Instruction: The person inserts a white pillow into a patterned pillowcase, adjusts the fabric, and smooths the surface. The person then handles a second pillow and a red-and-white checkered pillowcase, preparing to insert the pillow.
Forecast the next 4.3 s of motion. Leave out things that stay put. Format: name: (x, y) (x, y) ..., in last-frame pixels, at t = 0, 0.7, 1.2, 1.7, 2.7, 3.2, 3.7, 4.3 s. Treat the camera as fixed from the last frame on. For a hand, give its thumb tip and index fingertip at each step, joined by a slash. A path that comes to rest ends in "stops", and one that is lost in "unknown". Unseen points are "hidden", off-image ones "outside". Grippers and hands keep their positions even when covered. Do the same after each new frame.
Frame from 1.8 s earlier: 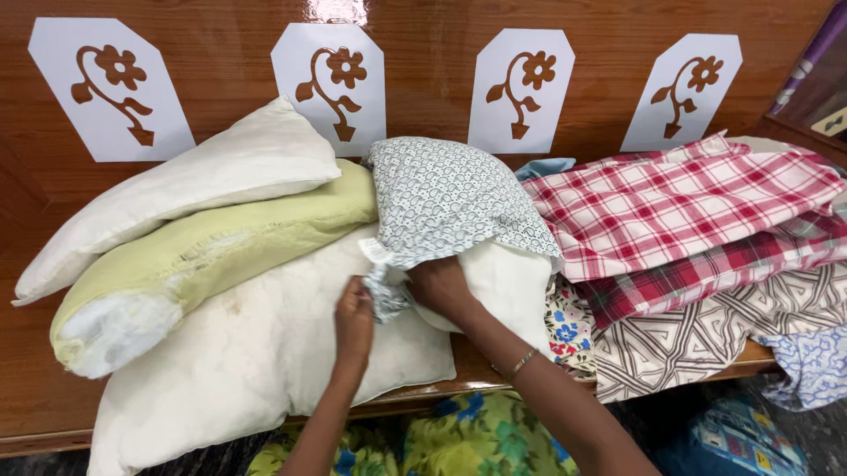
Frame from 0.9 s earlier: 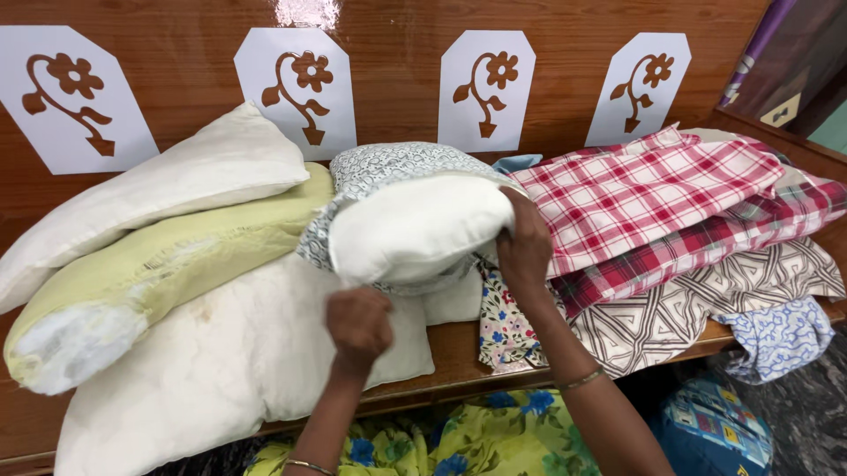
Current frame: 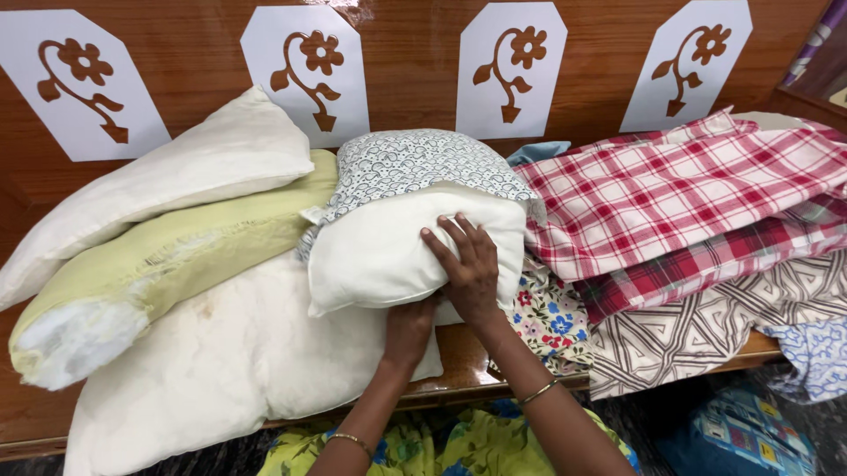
white pillow: (404, 249) (430, 235) (450, 274) (454, 273) (487, 263) (489, 262) (459, 267) (422, 264)
blue-and-white paisley pillowcase: (417, 168) (402, 180) (425, 194) (424, 191) (432, 195) (441, 191) (437, 186) (428, 201)
left hand: (431, 308)/(437, 295) (485, 373)/(495, 365) (473, 346)/(476, 340) (371, 279)/(361, 278) (354, 276)/(344, 287) (452, 307)/(442, 283) (496, 276)/(542, 238) (470, 208)/(524, 179)
right hand: (442, 255)/(425, 229) (442, 243)/(433, 209) (472, 335)/(470, 265) (413, 347)/(405, 270) (413, 312)/(401, 267) (555, 240)/(561, 231) (549, 215)/(550, 205) (541, 250)/(538, 258)

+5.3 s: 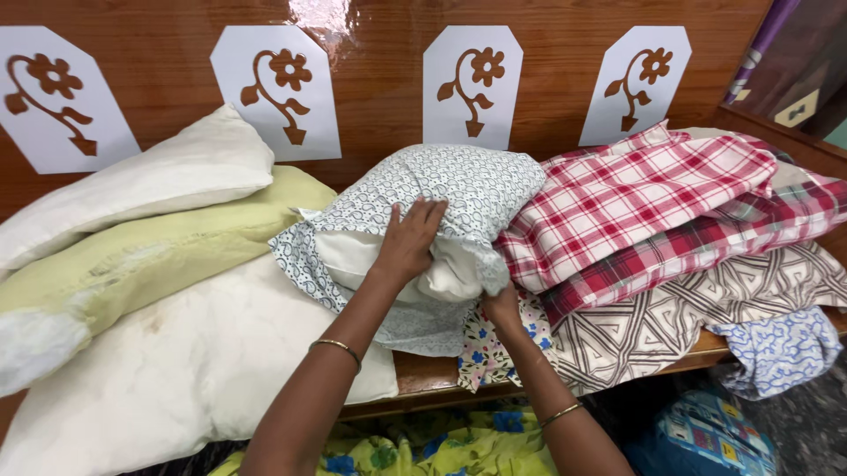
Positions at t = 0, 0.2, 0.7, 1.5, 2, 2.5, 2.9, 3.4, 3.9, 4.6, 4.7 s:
white pillow: (364, 260) (359, 264) (364, 254) (341, 271) (336, 264) (408, 292) (416, 310) (421, 310) (411, 315) (396, 321) (396, 327)
blue-and-white paisley pillowcase: (437, 212) (433, 217) (422, 207) (429, 227) (414, 223) (417, 222) (420, 218) (422, 224) (414, 243) (437, 229) (437, 231)
left hand: (428, 250)/(444, 201) (467, 295)/(468, 206) (451, 206)/(474, 178) (410, 281)/(423, 267) (411, 309)/(408, 255) (369, 293)/(380, 244) (385, 306)/(405, 264) (393, 305)/(381, 266) (358, 267)/(344, 245) (352, 284)/(338, 224) (336, 272)/(323, 226)
right hand: (482, 291)/(479, 280) (482, 290)/(483, 275) (460, 305)/(467, 314) (451, 315)/(456, 319) (438, 321)/(446, 272) (438, 348)/(439, 325) (456, 307)/(468, 299) (451, 308)/(448, 301) (402, 374)/(386, 358) (454, 302)/(449, 292) (446, 310)/(442, 300)

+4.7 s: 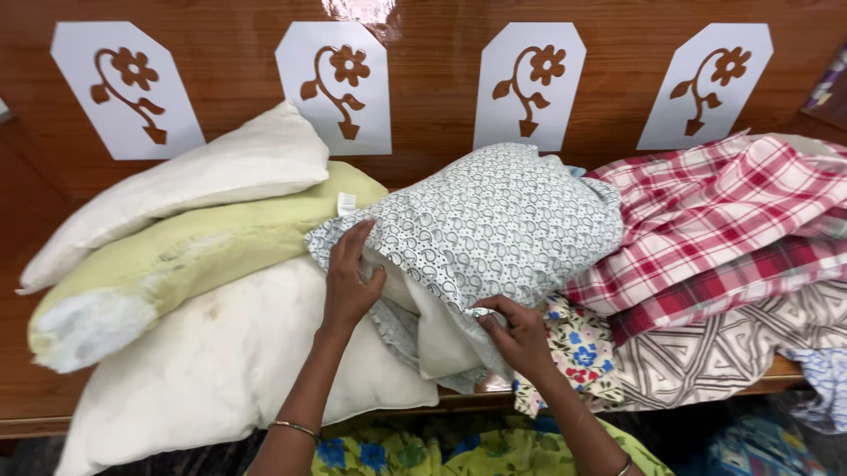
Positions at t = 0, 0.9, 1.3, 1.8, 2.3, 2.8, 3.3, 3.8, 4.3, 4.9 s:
white pillow: (437, 331) hidden hidden (372, 274) (366, 282) hidden hidden hidden hidden hidden
blue-and-white paisley pillowcase: (483, 235) (473, 263) (475, 264) (489, 270) (481, 270) (485, 277) (441, 282) (458, 285) (466, 287) (502, 302)
left hand: (379, 271)/(370, 224) (347, 287)/(320, 264) (334, 284)/(320, 260) (337, 274)/(317, 248) (331, 274)/(343, 268) (336, 265)/(340, 268) (289, 264)/(290, 269) (327, 254)/(314, 251) (317, 268)/(318, 266) (385, 287)/(382, 300)
right hand: (488, 316)/(483, 305) (392, 447)/(368, 426) (363, 309)/(376, 290) (400, 239)/(402, 241) (347, 239)/(339, 242) (389, 311)/(384, 294) (527, 269)/(537, 260) (579, 269)/(613, 262) (493, 264)/(464, 214) (484, 282)/(442, 219)

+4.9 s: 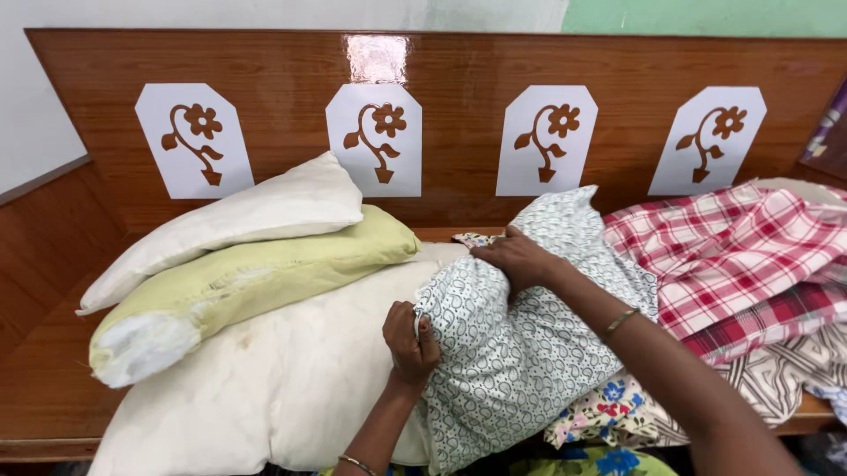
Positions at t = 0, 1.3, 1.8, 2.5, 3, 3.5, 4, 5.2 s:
blue-and-white paisley pillowcase: (529, 331) (476, 304) (485, 302) (438, 311) (456, 310) (457, 310) (463, 318) (475, 305)
left hand: (422, 312)/(418, 324) (368, 299)/(354, 307) (363, 296)/(359, 308) (269, 306)/(260, 304) (451, 319)/(439, 287) (404, 294)/(383, 274) (432, 327)/(408, 295) (490, 316)/(470, 286)
right hand: (511, 313)/(471, 253) (492, 314)/(501, 316) (513, 313)/(519, 314) (581, 311)/(589, 313) (595, 303)/(597, 311) (594, 308)/(619, 295) (554, 285)/(582, 263) (467, 262)/(476, 240)

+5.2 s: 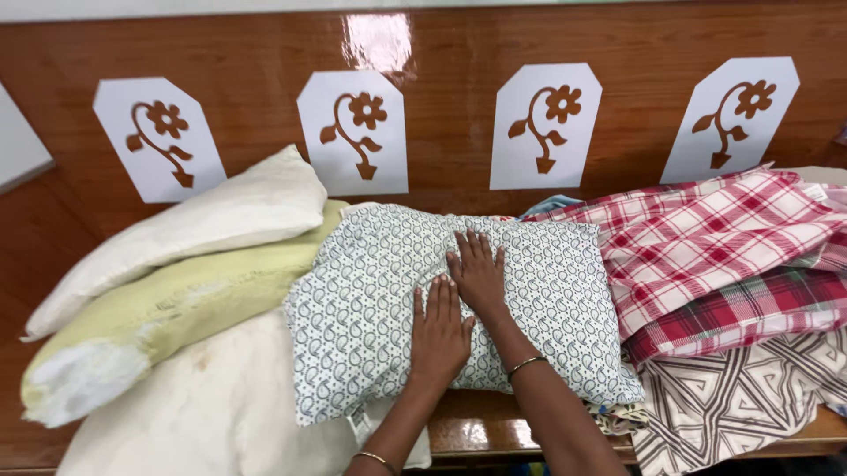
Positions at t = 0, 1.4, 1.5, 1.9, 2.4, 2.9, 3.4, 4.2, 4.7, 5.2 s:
blue-and-white paisley pillowcase: (457, 304) (453, 297) (452, 296) (457, 330) (448, 335) (447, 331) (456, 329) (458, 335) (466, 339) (458, 343)
left hand: (471, 317)/(450, 284) (399, 354)/(404, 313) (394, 345)/(400, 316) (385, 390)/(398, 342) (414, 329)/(400, 292) (399, 318)/(390, 285) (403, 322)/(393, 293) (406, 338)/(401, 313) (303, 308)/(291, 307) (311, 307)/(303, 295)
right hand: (449, 257)/(459, 232) (538, 360)/(517, 312) (541, 349)/(519, 310) (549, 379)/(521, 337) (444, 348)/(456, 293) (481, 293)/(497, 264) (400, 267)/(405, 236) (424, 255)/(426, 238) (422, 270)/(424, 247) (370, 219)/(377, 205)

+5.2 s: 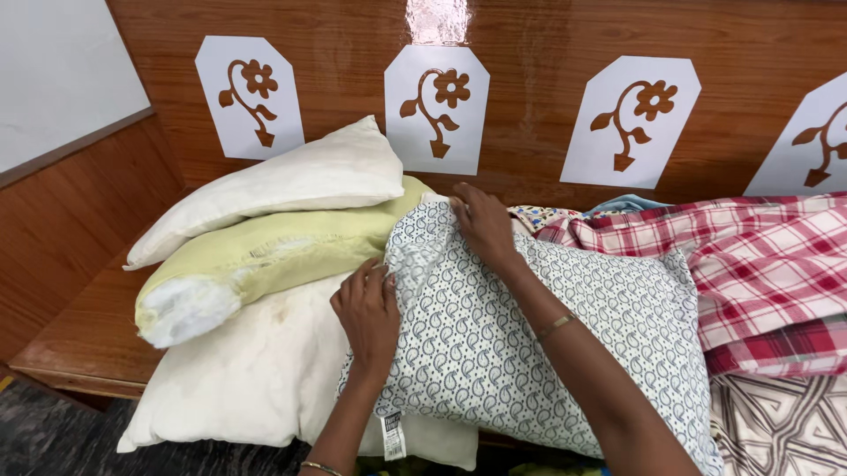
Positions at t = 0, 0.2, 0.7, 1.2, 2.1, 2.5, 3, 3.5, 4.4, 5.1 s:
blue-and-white paisley pillowcase: (529, 337) (530, 335) (532, 319) (524, 319) (517, 316) (516, 321) (518, 336) (519, 325) (520, 307) (513, 304)
left hand: (390, 281)/(383, 269) (404, 284)/(400, 269) (394, 277)/(386, 260) (437, 298)/(406, 264) (520, 355)/(504, 305) (456, 293)/(447, 264) (521, 335)/(511, 296) (514, 314)/(507, 283) (510, 303)/(503, 273) (473, 283)/(456, 252)
right hand: (452, 202)/(457, 189) (420, 228)/(430, 206) (457, 169)/(460, 169) (439, 197)/(446, 186) (516, 302)/(531, 263) (571, 296)/(594, 268) (524, 325)/(536, 286) (540, 322)/(573, 278) (541, 374)/(531, 302) (542, 301)/(570, 266)

